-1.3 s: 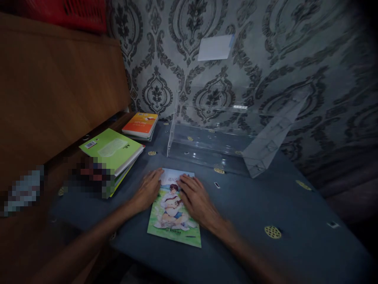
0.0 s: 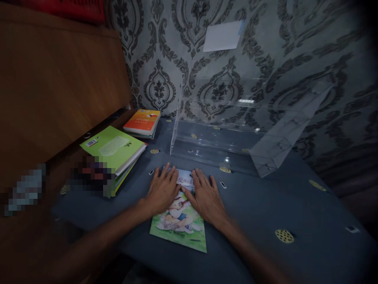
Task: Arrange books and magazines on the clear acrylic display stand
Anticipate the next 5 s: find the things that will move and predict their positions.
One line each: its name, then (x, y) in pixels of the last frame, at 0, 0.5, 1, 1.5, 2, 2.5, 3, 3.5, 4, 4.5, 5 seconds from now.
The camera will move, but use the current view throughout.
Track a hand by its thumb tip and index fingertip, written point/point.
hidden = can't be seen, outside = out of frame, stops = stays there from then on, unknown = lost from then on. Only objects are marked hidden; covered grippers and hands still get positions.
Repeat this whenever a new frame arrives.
green paperback with guitar-playing boy on cover: (179, 211) (178, 205) stops
left hand: (180, 184)/(178, 172) (181, 192)/(188, 185) (192, 235)/(207, 235) (196, 254)/(206, 237) (194, 251)/(202, 242) (183, 247)/(207, 258) (158, 232)/(166, 204) (147, 230)/(162, 204) (157, 212)/(165, 195) (169, 191)/(169, 177) (163, 175)/(161, 166)
right hand: (183, 187)/(190, 171) (203, 181)/(194, 170) (200, 183)/(191, 173) (200, 184)/(191, 174) (200, 184)/(191, 175) (198, 185)/(190, 175) (194, 189)/(186, 180) (162, 263)/(146, 262) (184, 214)/(177, 196) (187, 191)/(192, 176) (189, 191)/(192, 176)

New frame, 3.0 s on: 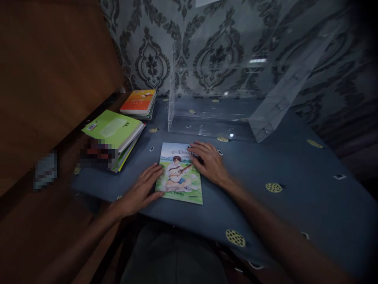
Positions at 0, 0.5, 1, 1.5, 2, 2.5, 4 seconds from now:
green paperback with guitar-playing boy on cover: (179, 172) (177, 170) (178, 172) (178, 173) (179, 172) (181, 170) (182, 164)
left hand: (162, 192)/(166, 170) (153, 192)/(162, 170) (160, 178)/(166, 164) (170, 162)/(169, 150) (162, 148)/(160, 141) (169, 147)/(169, 146) (165, 141)/(168, 140)
right hand: (192, 156)/(184, 150) (166, 212)/(153, 212) (183, 178)/(177, 164) (186, 160)/(190, 147) (187, 160)/(191, 147) (190, 157)/(200, 139) (198, 150)/(191, 146)

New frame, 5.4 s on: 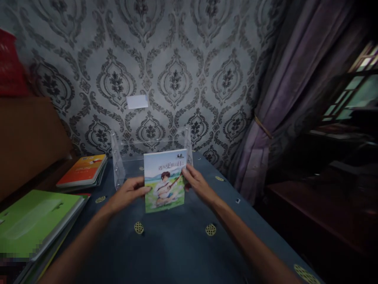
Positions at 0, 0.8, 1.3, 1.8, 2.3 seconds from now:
green paperback with guitar-playing boy on cover: (165, 181) (183, 148) (182, 163) (178, 172) (179, 175)
left hand: (152, 189)/(157, 187) (170, 156)/(170, 157) (170, 168)/(170, 168) (165, 178)/(168, 178) (157, 187)/(162, 178)
right hand: (181, 170)/(173, 167) (197, 142)/(190, 139) (195, 160)/(188, 157) (193, 169)/(192, 164) (193, 179)/(191, 172)

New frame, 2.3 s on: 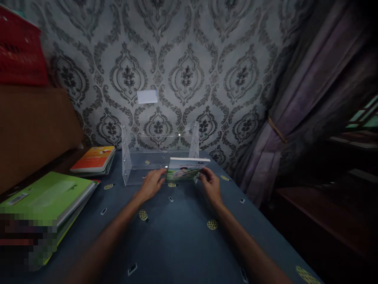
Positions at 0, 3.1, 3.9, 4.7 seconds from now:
left hand: (163, 179)/(168, 171) (85, 157)/(85, 160) unknown
right hand: (198, 174)/(197, 168) (102, 165)/(104, 160) (93, 187)/(91, 191) (69, 205)/(72, 212)

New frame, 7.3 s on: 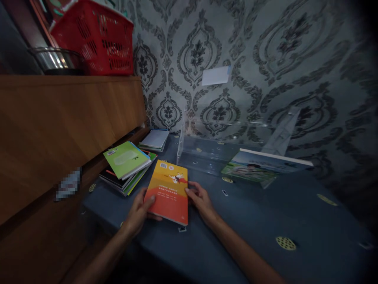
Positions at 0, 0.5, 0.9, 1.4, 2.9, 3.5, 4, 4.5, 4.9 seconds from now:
orange and yellow paperback: (168, 192) (182, 209) (182, 205) (182, 206) (187, 206) (183, 207) (181, 205) (183, 207) (187, 206)
left hand: (158, 193)/(155, 189) (161, 198)/(160, 196) (169, 189)/(170, 177) (168, 189)/(170, 179) (192, 257)/(214, 250) (175, 233)/(175, 201) (168, 198)/(163, 182) (167, 189)/(164, 183) (176, 190)/(175, 188)
right hand: (185, 186)/(185, 183) (198, 199)/(200, 195) (172, 191)/(166, 188) (187, 189)/(184, 181) (204, 181)/(199, 173) (195, 191)/(192, 179) (192, 210)/(190, 194) (196, 207)/(194, 191) (200, 204)/(199, 189)

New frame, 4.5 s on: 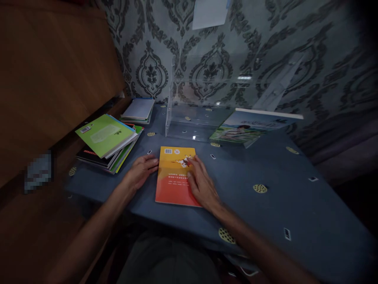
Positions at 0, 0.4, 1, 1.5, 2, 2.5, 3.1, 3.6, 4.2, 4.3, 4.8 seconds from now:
orange and yellow paperback: (177, 175) (180, 174) (182, 165) (183, 164) (184, 164) (185, 163) (188, 166) (188, 146) (212, 91) (228, 66) outside
left hand: (158, 161)/(155, 156) (168, 160)/(167, 158) (168, 148)/(167, 148) (168, 146)/(167, 147) (178, 158)/(173, 146) (180, 163)/(171, 145) (175, 152)/(171, 142) (177, 137)/(171, 124) (191, 91)/(188, 76) (202, 72)/(197, 53) (253, 14)/outside
right hand: (189, 173)/(186, 159) (192, 170)/(191, 156) (198, 158)/(191, 155) (200, 158)/(196, 155) (202, 157)/(197, 154) (202, 157)/(197, 153) (207, 158)/(199, 155) (209, 143)/(201, 140) (243, 94)/(233, 86) (269, 68)/(256, 61) (322, 20)/(317, 13)

